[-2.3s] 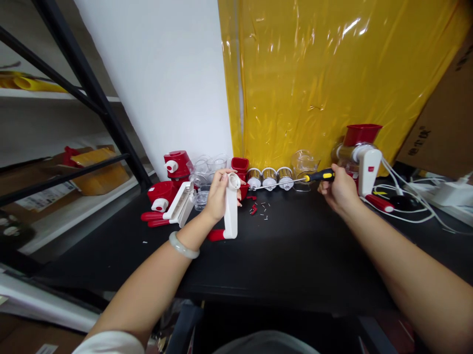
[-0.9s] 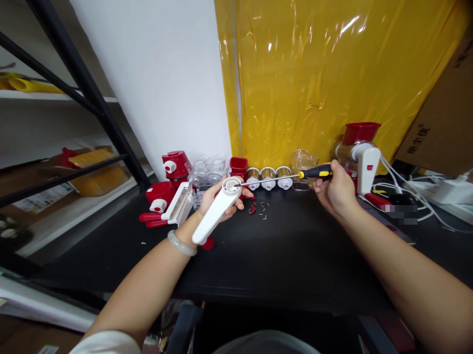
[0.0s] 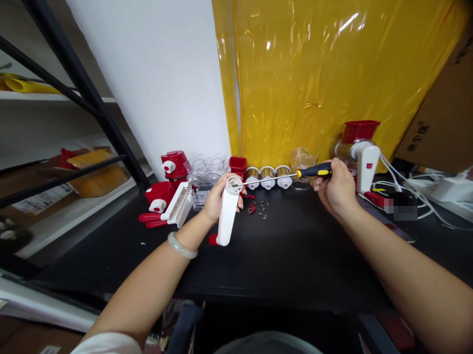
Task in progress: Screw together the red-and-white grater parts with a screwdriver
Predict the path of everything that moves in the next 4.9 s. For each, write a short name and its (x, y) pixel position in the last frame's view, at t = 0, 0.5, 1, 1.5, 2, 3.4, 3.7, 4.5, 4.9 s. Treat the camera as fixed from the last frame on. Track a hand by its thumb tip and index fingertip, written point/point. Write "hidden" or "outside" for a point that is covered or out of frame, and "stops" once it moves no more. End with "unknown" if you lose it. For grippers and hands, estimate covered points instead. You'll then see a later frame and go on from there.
white crank handle with red grip: (228, 213) (229, 213) (229, 213) (230, 213) (231, 213) (226, 202) (224, 199) (209, 188) (205, 187)
black and yellow screwdriver: (302, 173) (301, 174) (301, 174) (302, 174) (301, 175) (313, 179) (311, 179) (301, 180) (296, 181)
left hand: (230, 177)/(239, 181) (229, 177)/(237, 180) (230, 178)/(238, 181) (231, 177)/(236, 180) (231, 177)/(236, 179) (211, 205)/(215, 186) (211, 206)/(213, 185) (214, 203)/(209, 188) (210, 200)/(206, 184)
right hand: (335, 156)/(328, 166) (334, 155)/(326, 165) (336, 156)/(328, 165) (339, 156)/(330, 164) (340, 159)/(329, 164) (362, 159)/(347, 164) (361, 159)/(346, 163) (349, 167)/(332, 158) (332, 164)/(326, 171)

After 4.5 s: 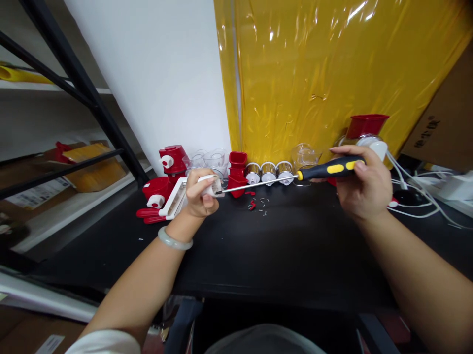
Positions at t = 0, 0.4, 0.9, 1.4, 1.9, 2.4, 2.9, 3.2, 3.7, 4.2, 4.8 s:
white crank handle with red grip: (207, 183) (203, 182) (182, 190) (181, 191) (217, 188) (221, 212) (219, 217) (217, 218) stops
black and yellow screwdriver: hidden hidden hidden hidden (313, 174) (301, 176) (297, 181) (300, 182) (299, 182) (291, 191) (287, 191)
left hand: (212, 199)/(206, 183) (208, 196)/(204, 179) (204, 194)/(197, 176) (210, 199)/(205, 180) (221, 196)/(223, 178) (241, 183)/(234, 179) (236, 196)/(231, 191) (233, 197)/(229, 194) (233, 201)/(229, 195) (234, 203)/(230, 194) (214, 185)/(207, 177)
right hand: (356, 162)/(337, 152) (337, 159)/(329, 166) (334, 158)/(322, 158) (324, 157)/(321, 166) (327, 150)/(326, 170) (322, 160)/(319, 171) (317, 169)/(314, 177) (319, 172)/(316, 178) (317, 172)/(316, 179) (298, 194)/(302, 190) (295, 160)/(314, 144)

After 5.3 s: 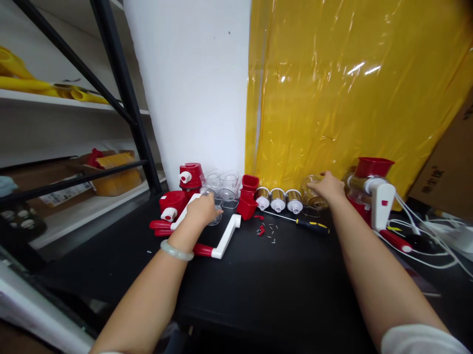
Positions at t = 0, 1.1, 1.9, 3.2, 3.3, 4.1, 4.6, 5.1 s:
clear plastic grater housing: (316, 194) (300, 221) (298, 224) (296, 228) (295, 228) (301, 218) (299, 220) (297, 221)
small clear plastic cover: (214, 205) (215, 208) (216, 208) (251, 200) (251, 202) (286, 176) (293, 191) (295, 194)
left hand: (221, 210)/(212, 200) (225, 212)/(213, 201) (225, 211)/(212, 201) (244, 187)/(258, 193) (249, 189)/(256, 194) (298, 182)/(298, 175) (297, 186)/(290, 186) (294, 196)/(291, 187)
right hand: (307, 183)/(320, 177) (283, 200)/(293, 188) (282, 203)/(290, 190) (274, 206)/(293, 187) (276, 199)/(295, 184) (299, 194)/(280, 164) (292, 204)/(276, 178) (292, 214)/(283, 182)

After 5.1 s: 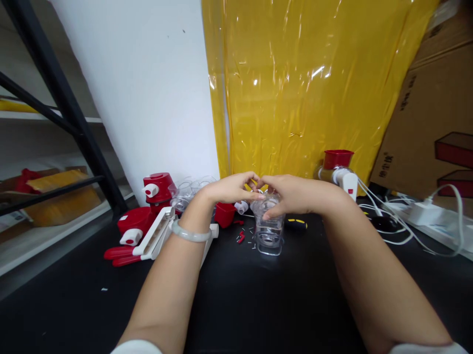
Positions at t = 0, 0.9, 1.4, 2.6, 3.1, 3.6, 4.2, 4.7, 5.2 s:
clear plastic grater housing: (270, 226) (268, 227) (269, 228) (270, 229) (273, 230) (278, 231) stops
small clear plastic cover: (266, 197) (266, 199) (266, 201) (265, 201) (265, 198) (266, 188) (266, 203) (268, 207) (269, 211)
left hand: (265, 200)/(262, 189) (263, 206)/(263, 200) (262, 207)/(264, 202) (266, 206)/(264, 202) (268, 202)/(262, 201) (270, 186)/(268, 186) (268, 197)/(258, 203) (265, 204)/(257, 206) (264, 213)/(254, 213)
right hand: (264, 219)/(254, 185) (266, 223)/(260, 197) (264, 217)/(261, 198) (265, 205)/(260, 196) (264, 199)/(265, 193) (268, 193)/(265, 180) (275, 222)/(262, 200) (278, 228)/(260, 204) (281, 235)/(257, 207)

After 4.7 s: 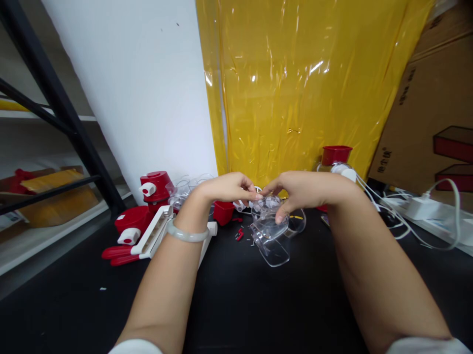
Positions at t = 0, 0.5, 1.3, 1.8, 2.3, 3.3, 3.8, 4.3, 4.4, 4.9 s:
black and yellow screwdriver: (289, 217) (289, 217) (289, 217) (289, 217) (289, 217) (289, 217) (289, 217) (300, 229) (308, 220) (363, 203)
clear plastic grater housing: (276, 229) (276, 229) (274, 228) (276, 229) (277, 230) (281, 228) (284, 229) (280, 224) (279, 221) (273, 210)
small clear plastic cover: (266, 205) (267, 209) (268, 211) (272, 213) (273, 214) (270, 210) (273, 215) (272, 213) (271, 211) (269, 201)
left hand: (264, 201)/(255, 203) (262, 210)/(252, 210) (263, 212)/(252, 210) (265, 214)/(254, 212) (265, 216)/(261, 212) (269, 212)/(267, 203) (274, 245)/(279, 198) (280, 238)/(279, 202) (278, 235)/(273, 198) (279, 222)/(268, 192)
right hand: (276, 225)/(258, 201) (280, 232)/(255, 205) (278, 228)/(256, 204) (276, 216)/(260, 202) (274, 215)/(268, 207) (267, 209)/(271, 205) (308, 188)/(306, 187) (290, 221)/(291, 219) (296, 213)/(296, 213) (370, 175)/(374, 179)

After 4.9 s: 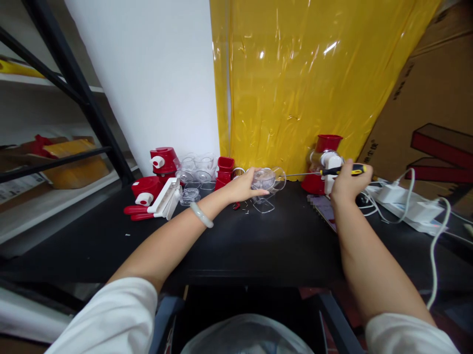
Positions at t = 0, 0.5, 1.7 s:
black and yellow screwdriver: (324, 173) (315, 182) (291, 186)
left hand: (268, 194)/(262, 171) (250, 191)/(242, 179) (242, 217)/(244, 218)
right hand: (348, 162)/(351, 166) (339, 162)/(326, 165) (310, 166)/(309, 176)

